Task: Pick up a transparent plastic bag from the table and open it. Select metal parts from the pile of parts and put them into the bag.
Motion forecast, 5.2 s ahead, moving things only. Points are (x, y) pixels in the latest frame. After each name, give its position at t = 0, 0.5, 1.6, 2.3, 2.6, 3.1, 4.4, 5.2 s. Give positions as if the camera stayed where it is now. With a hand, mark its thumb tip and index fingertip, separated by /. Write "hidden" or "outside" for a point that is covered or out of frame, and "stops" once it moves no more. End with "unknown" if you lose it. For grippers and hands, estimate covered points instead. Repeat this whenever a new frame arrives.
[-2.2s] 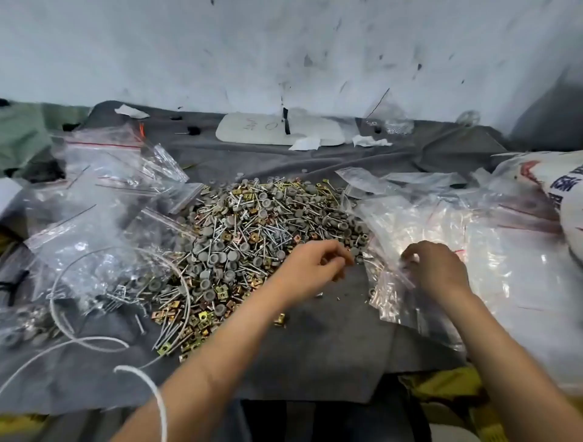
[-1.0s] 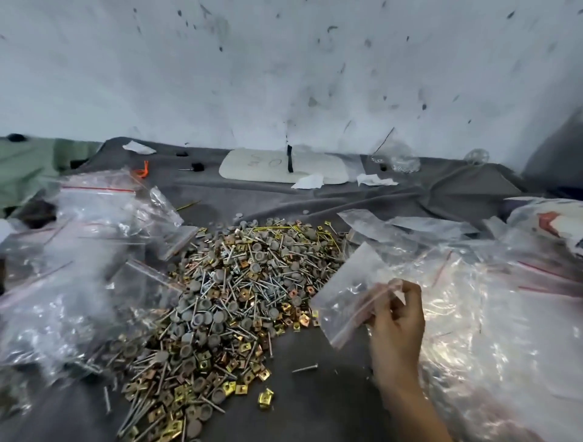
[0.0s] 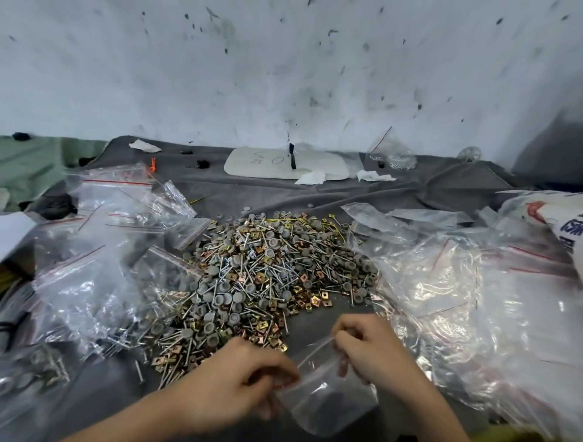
clear zip bag with red seal: (328, 390) (306, 388) (326, 372) (325, 355) (319, 349) (337, 320) (254, 276) (249, 266)
left hand: (275, 372)/(300, 374) (296, 369)/(272, 380) (293, 348)/(297, 345) (293, 325)/(298, 324) (287, 318)/(291, 312) (312, 302)/(316, 296) (223, 259)/(228, 253) (215, 253)/(221, 248)
right hand: (336, 336)/(329, 350) (314, 352)/(316, 365) (335, 283)/(330, 273) (351, 296)/(357, 298) (360, 285)/(361, 288) (379, 227)/(379, 233) (305, 310)/(304, 309) (294, 284)/(287, 276)

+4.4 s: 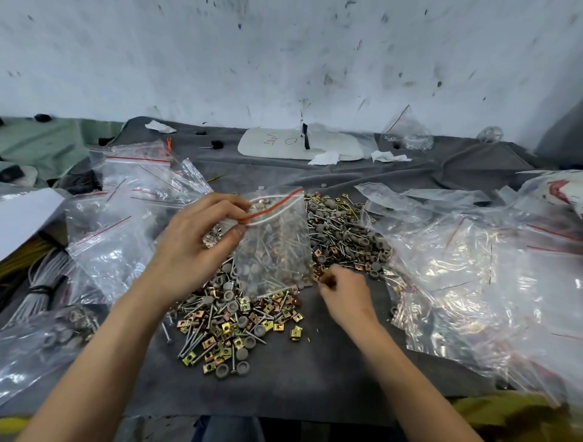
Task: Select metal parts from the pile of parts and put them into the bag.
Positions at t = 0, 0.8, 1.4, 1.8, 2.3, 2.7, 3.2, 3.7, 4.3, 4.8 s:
clear zip bag with red seal: (273, 242) (269, 233) (275, 236) (271, 241) (290, 259) (265, 230) (272, 239) (294, 255) (281, 249) (284, 255)
left hand: (245, 225)/(248, 221) (237, 219)/(242, 215) (246, 223)/(250, 218) (242, 226)/(248, 223) (269, 241)/(269, 241) (236, 219)/(241, 217) (244, 227)/(248, 222) (272, 236)/(273, 235) (255, 231)/(260, 228) (264, 238)/(266, 238)
right hand: (320, 282)/(318, 281) (311, 254)/(304, 246) (274, 302)/(268, 298) (294, 285)/(276, 276) (300, 205)/(281, 194) (290, 285)/(283, 282) (265, 297)/(261, 290) (293, 201)/(297, 186) (259, 360)/(257, 349) (260, 329)/(257, 325)

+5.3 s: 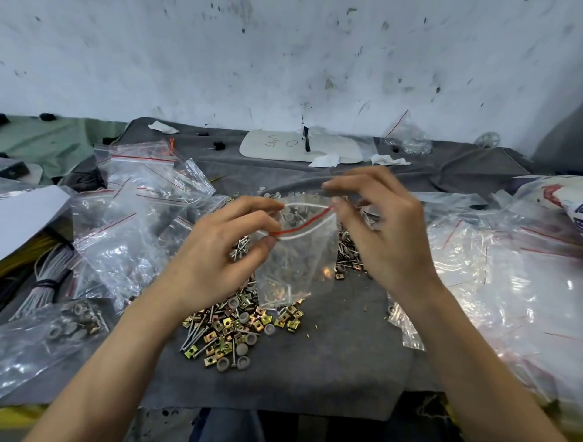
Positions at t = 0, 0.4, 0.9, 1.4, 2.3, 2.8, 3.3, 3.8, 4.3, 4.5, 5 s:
clear zip bag with red seal: (296, 252) (278, 234) (287, 243) (292, 248) (299, 256) (279, 239) (282, 247) (288, 248) (285, 247) (288, 249) (296, 257)
square brass clip nut: hidden hidden hidden hidden hidden (299, 291) (306, 261) hidden hidden hidden hidden
square brass clip nut: hidden hidden hidden hidden hidden hidden hidden (340, 276) (337, 276) (337, 274) (299, 211)
left hand: (275, 235)/(277, 233) (251, 222)/(255, 218) (259, 228)/(264, 226) (268, 233)/(273, 233) (280, 242)/(284, 240) (255, 225)/(260, 223) (267, 233)/(269, 233) (267, 232)/(270, 231) (264, 230)/(267, 230) (264, 232)/(268, 232) (273, 233)/(274, 234)
right hand: (333, 197)/(328, 186) (306, 303)/(306, 298) (295, 296)/(297, 294) (300, 305)/(302, 301) (317, 218)/(312, 196) (301, 292)/(303, 288) (306, 269)/(309, 263) (354, 209)/(349, 201) (341, 277)/(338, 271) (338, 276)/(334, 273) (301, 209)/(298, 199)

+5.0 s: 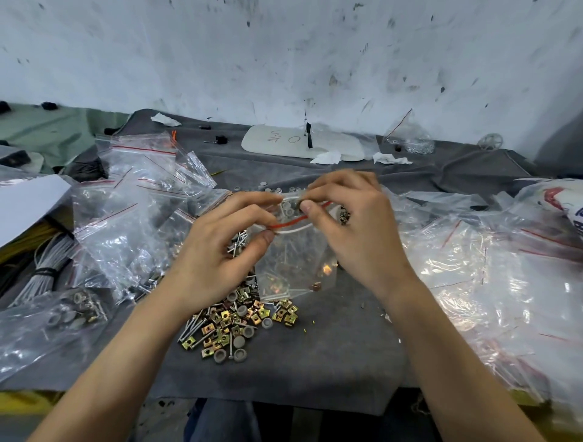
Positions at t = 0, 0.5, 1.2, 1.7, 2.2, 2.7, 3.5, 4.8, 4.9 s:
clear zip bag with red seal: (295, 251) (272, 234) (277, 246) (273, 244) (267, 246) (283, 251) (269, 231) (304, 245) (305, 249)
left hand: (273, 227)/(274, 227) (247, 216)/(252, 214) (259, 228)/(263, 229) (252, 223)/(257, 221) (244, 223)/(249, 221) (271, 235)/(273, 235) (243, 217)/(249, 211) (282, 230)/(287, 230) (285, 232)/(289, 232)
right hand: (302, 203)/(299, 193) (291, 293)/(295, 289) (337, 246)/(340, 238) (347, 221)/(346, 211) (272, 312)/(271, 301) (305, 252)/(301, 250) (267, 310)/(266, 300) (361, 187)/(343, 197) (359, 191)/(344, 197)

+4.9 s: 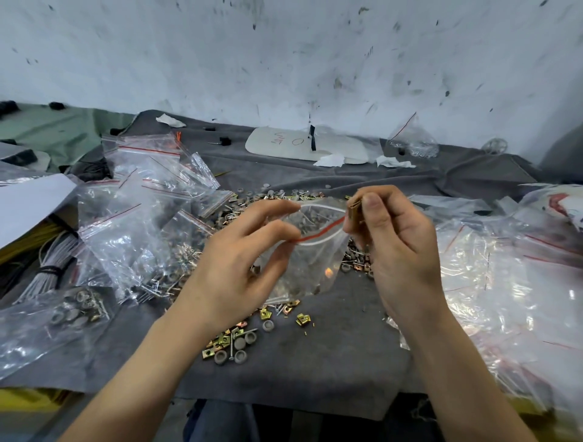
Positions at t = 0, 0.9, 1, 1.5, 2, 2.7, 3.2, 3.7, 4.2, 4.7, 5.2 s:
clear zip bag with red seal: (308, 252) (311, 242) (311, 242) (316, 258) (313, 258) (308, 280) (303, 273) (297, 277) (299, 283) (301, 284) (303, 287)
square brass clip nut: (355, 213) (328, 224) (328, 227) (328, 238) (327, 239) (325, 247) (313, 240) (315, 247) (317, 253) (317, 259) (313, 260)
left hand: (288, 235)/(292, 235) (320, 228)/(319, 212) (320, 233)/(317, 217) (323, 245)/(321, 228) (324, 246)/(321, 232) (316, 257)/(322, 249) (312, 249)/(307, 248) (305, 245)/(312, 244) (305, 262)/(312, 257) (307, 264)/(309, 264) (307, 260)/(308, 263)
right hand: (363, 195)/(347, 201) (336, 228)/(346, 205) (334, 231)/(337, 205) (337, 240)/(334, 229) (338, 240)/(334, 232) (330, 249)/(328, 241) (310, 248)/(309, 235) (307, 243)/(301, 234) (304, 258)/(306, 239) (303, 268)/(313, 252) (293, 279)/(309, 258)

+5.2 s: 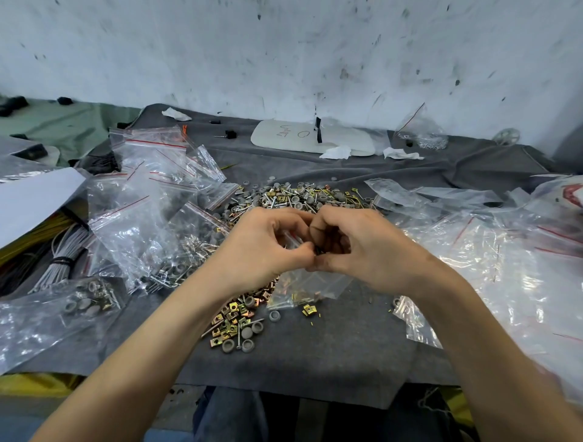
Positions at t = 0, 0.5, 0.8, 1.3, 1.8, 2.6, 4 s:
square brass clip nut: (319, 250) (313, 241) (310, 235) (319, 231) (320, 231) (326, 235) hidden
left hand: (313, 250)/(314, 253) (306, 248)/(315, 250) (308, 235)/(315, 245) (314, 237)/(318, 240) (317, 237)/(320, 227) (315, 240)/(317, 238) (314, 232)/(314, 246)
right hand: (300, 269)/(315, 248) (304, 267)/(314, 245) (316, 244)/(306, 233) (313, 244)/(312, 223) (318, 242)/(316, 218) (321, 244)/(321, 225) (293, 253)/(316, 225)

